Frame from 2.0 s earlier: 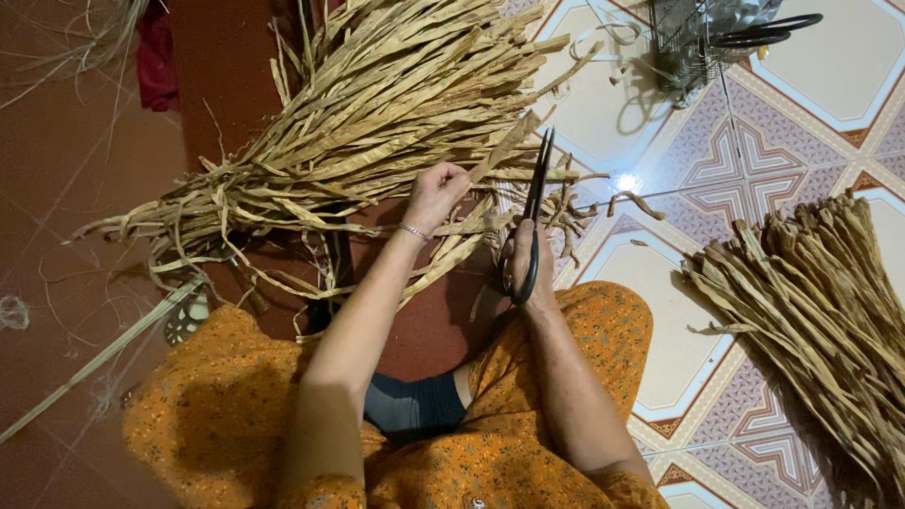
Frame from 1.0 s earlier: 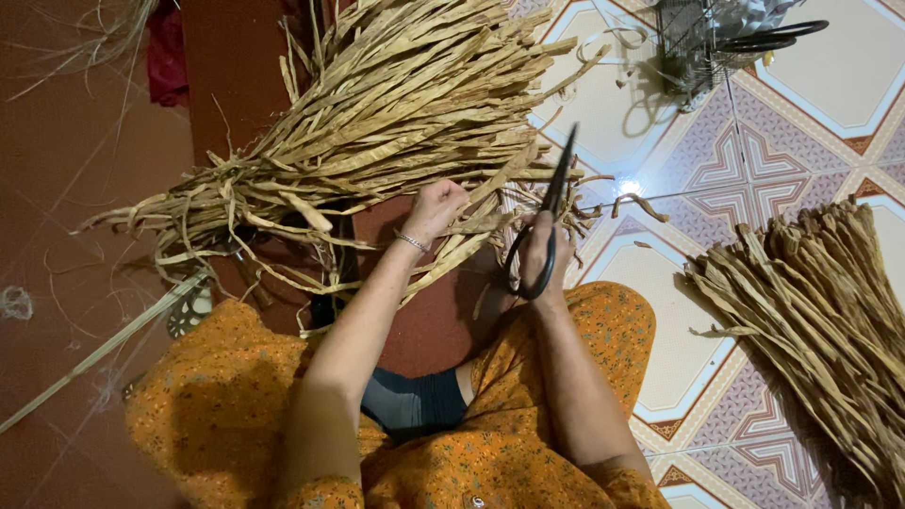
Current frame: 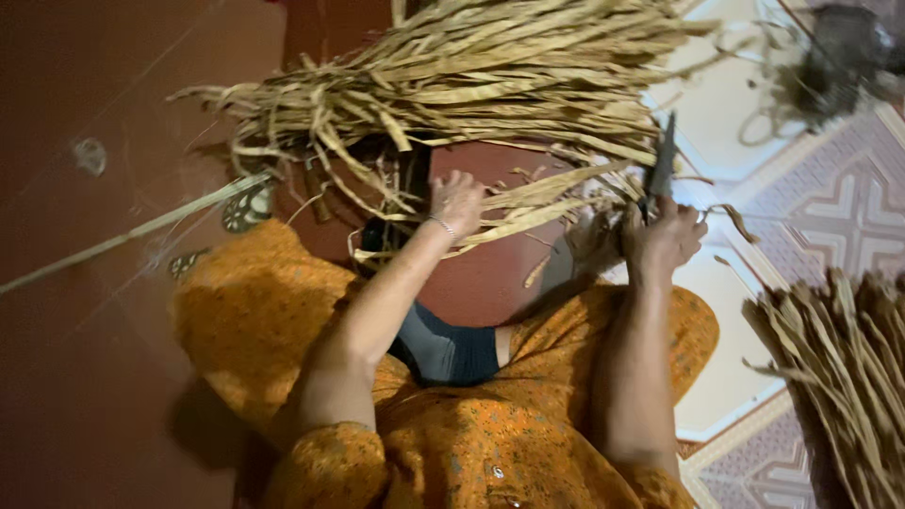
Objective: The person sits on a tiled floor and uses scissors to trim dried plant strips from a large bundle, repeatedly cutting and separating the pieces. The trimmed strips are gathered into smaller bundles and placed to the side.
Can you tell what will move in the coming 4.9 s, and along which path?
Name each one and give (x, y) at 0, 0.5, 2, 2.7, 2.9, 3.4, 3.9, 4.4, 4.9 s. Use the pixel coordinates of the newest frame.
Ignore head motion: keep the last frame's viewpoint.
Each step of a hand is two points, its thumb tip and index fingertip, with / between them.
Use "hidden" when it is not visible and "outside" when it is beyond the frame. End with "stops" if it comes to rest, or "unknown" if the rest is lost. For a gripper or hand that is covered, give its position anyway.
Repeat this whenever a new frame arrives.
black-handled scissors: (656, 191) (653, 233) stops
small bunch of dried strips: (502, 219) (506, 207) (665, 217) (671, 200) (622, 194) (556, 217) (536, 222) stops
left hand: (478, 207)/(478, 194) (487, 238)/(486, 201) (332, 117)/(313, 113) (446, 129)/(446, 126) (539, 202)/(543, 182) (524, 213)/(523, 210) (562, 185)/(546, 160) (543, 161)/(534, 161) (548, 182)/(550, 179)
right hand: (624, 214)/(646, 206) (516, 202)/(511, 226) (871, 240)/(847, 252) (732, 169)/(724, 140) (637, 178)/(609, 134) (556, 195)/(541, 178) (516, 221)/(521, 208) (538, 212)/(513, 226) (567, 211)/(538, 221)

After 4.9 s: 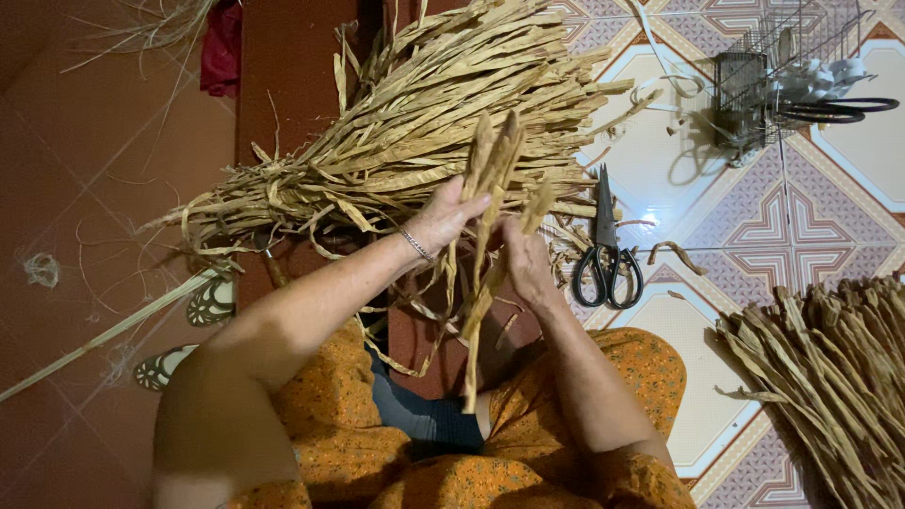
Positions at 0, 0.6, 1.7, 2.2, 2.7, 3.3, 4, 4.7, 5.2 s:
black-handled scissors: (607, 243) (607, 243) (607, 243) (607, 243) (607, 243) (607, 243) (607, 243) (585, 211) (597, 217)
small bunch of dried strips: (485, 238) (496, 249) (474, 251) (486, 166) (368, 120) (413, 224) (461, 184) (406, 159) (395, 154)
left hand: (494, 201)/(496, 198) (508, 230)/(509, 217) (519, 204)/(523, 187) unknown
right hand: (514, 223)/(494, 238) (525, 208)/(513, 203) (618, 174)/(583, 138) (493, 240)/(484, 225) (567, 190)/(555, 175) (537, 175)/(510, 168) (557, 174)/(572, 145) (566, 243)/(595, 229) (590, 226)/(613, 221)

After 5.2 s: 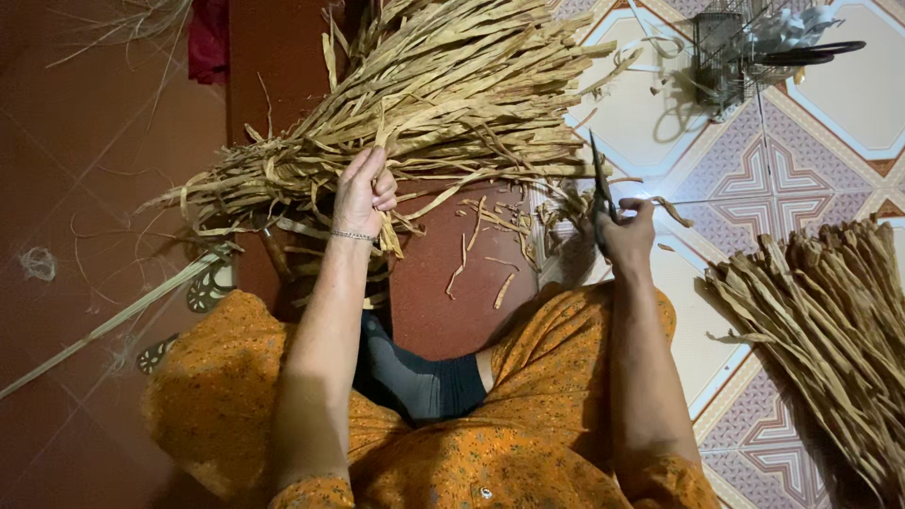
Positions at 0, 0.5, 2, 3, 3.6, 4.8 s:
black-handled scissors: (602, 201) (502, 267) (504, 245) (551, 235) (525, 233) (537, 239)
small bunch of dried strips: (385, 150) (379, 153) (356, 169) (355, 174) (406, 161) (856, 358)
left hand: (378, 150)/(394, 150) (375, 152)/(391, 151) (344, 173)/(365, 173) (341, 181)/(360, 182) (402, 160)/(408, 136) (644, 257)/(666, 238)
right hand: (595, 211)/(620, 203) (506, 268)/(489, 277) (515, 245)/(484, 255) (541, 232)/(525, 246) (505, 260)/(525, 238) outside

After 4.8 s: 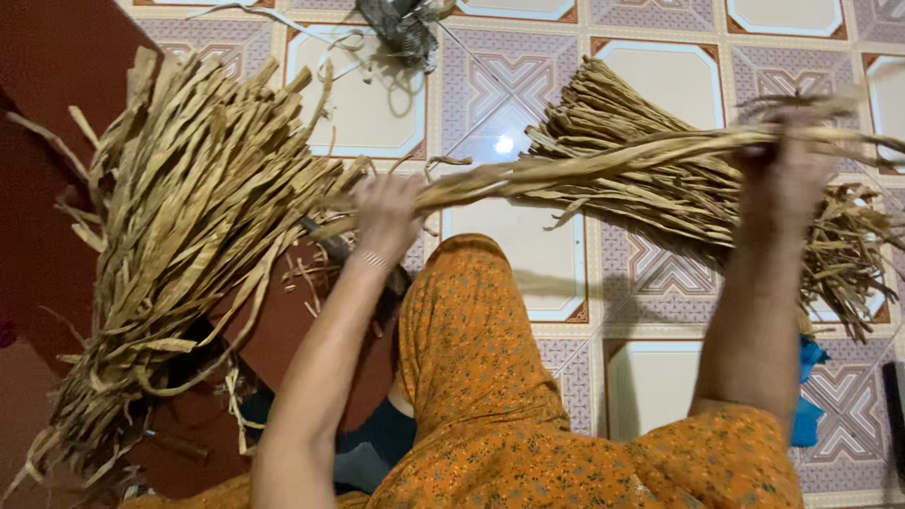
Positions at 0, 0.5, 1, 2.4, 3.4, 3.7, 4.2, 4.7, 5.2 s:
small bunch of dried strips: (601, 163) (709, 191) (708, 197) hidden hidden hidden hidden hidden hidden
bundle of trimmed dried strips: (686, 181) (686, 181) (686, 181) (660, 251) (608, 213) (604, 212) (608, 211) (608, 211) (621, 210)
single dried tying strip: hidden hidden hidden hidden hidden hidden (522, 195) (474, 238) (477, 253)
left hand: (426, 206)/(423, 181) (509, 217)/(509, 174) (478, 215)/(476, 199) (536, 258)/(533, 247) (490, 209)/(496, 201) (488, 205)/(493, 198) (494, 194)/(499, 182) (387, 178)/(404, 179) (428, 205)/(434, 202)
right hand: (798, 118)/(794, 118) outside/(890, 220) (858, 214)/(860, 230) (564, 281)/(601, 185) (513, 203)/(543, 125) (508, 192)/(529, 136) (502, 179)/(518, 185) (561, 281)/(558, 284) (523, 203)/(576, 112)

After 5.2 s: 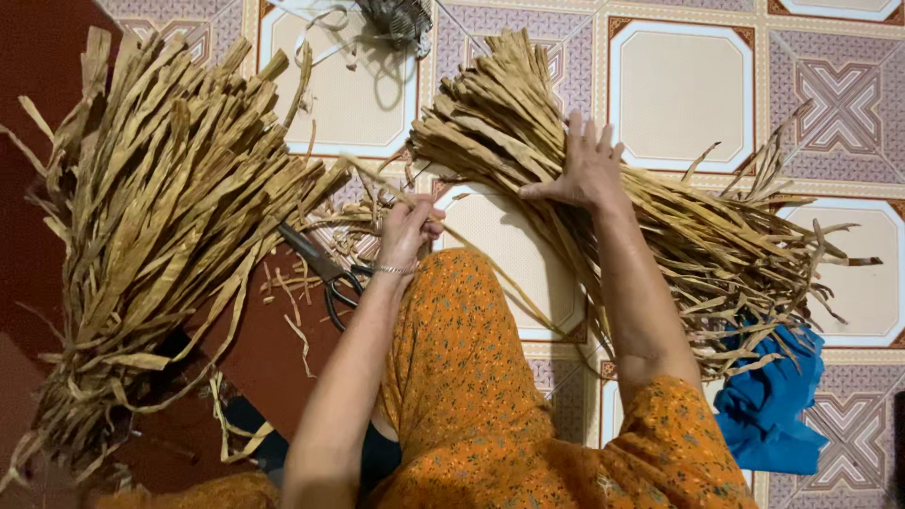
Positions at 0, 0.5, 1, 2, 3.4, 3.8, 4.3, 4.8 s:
bundle of trimmed dried strips: (622, 212) (631, 219) (634, 208) (586, 205) (603, 234) stops
single dried tying strip: (474, 252) (482, 257) (485, 245) (509, 258) (513, 194) (523, 197) (517, 187) (526, 195)
left hand: (425, 202)/(431, 199) (426, 203)/(426, 194) (423, 196)/(435, 197) (520, 208)/(524, 198) (517, 208)/(518, 218) (520, 207)/(521, 203) (513, 213)/(516, 197) (517, 200)/(516, 188)
right hand: (521, 202)/(578, 109) (531, 210)/(565, 127) (562, 173)/(572, 144) (553, 214)/(562, 164) (589, 137)/(581, 134) (543, 191)/(539, 188) (516, 193)/(523, 176) (532, 206)/(536, 200)

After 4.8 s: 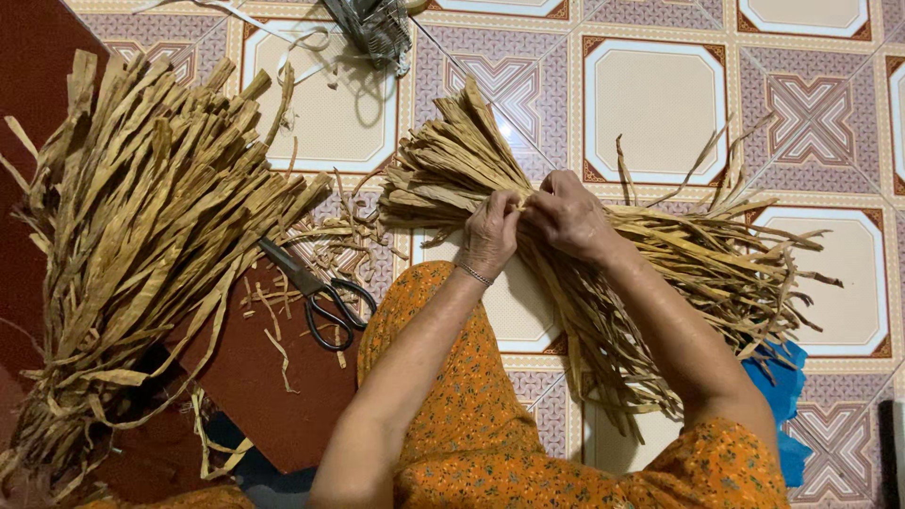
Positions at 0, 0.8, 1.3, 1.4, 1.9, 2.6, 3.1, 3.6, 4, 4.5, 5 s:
black-handled scissors: (314, 288) (314, 288) (314, 288) (314, 288) (314, 288) (314, 288) (314, 288) (306, 267) (322, 270) (437, 324) (455, 264)
bundle of trimmed dried strips: (594, 243) (594, 243) (594, 243) (594, 243) (605, 245) (605, 245) (578, 243) (523, 246) (528, 241) (554, 250) (560, 252)
single dried tying strip: (523, 202) (537, 205) (536, 208) (536, 209) (544, 203) (542, 206) (534, 206) (526, 206) stops
left hand: (514, 207)/(513, 195) (514, 218)/(511, 224) (520, 222)/(516, 220) (520, 222)/(518, 220) (528, 236)/(524, 245) (523, 262)/(518, 270) (484, 176)/(471, 151) (406, 177)/(404, 179) (405, 175)/(403, 173) (415, 169)/(415, 174) (424, 176)/(420, 178)
right hand: (529, 213)/(533, 207) (553, 199)/(557, 191) (602, 175)/(618, 198) (568, 194)/(584, 208) (560, 160)/(563, 172) (557, 149)/(561, 160) (492, 194)/(490, 178) (352, 287)/(346, 279) (337, 287)/(337, 267) (447, 326)/(419, 322) (486, 254)/(434, 262)

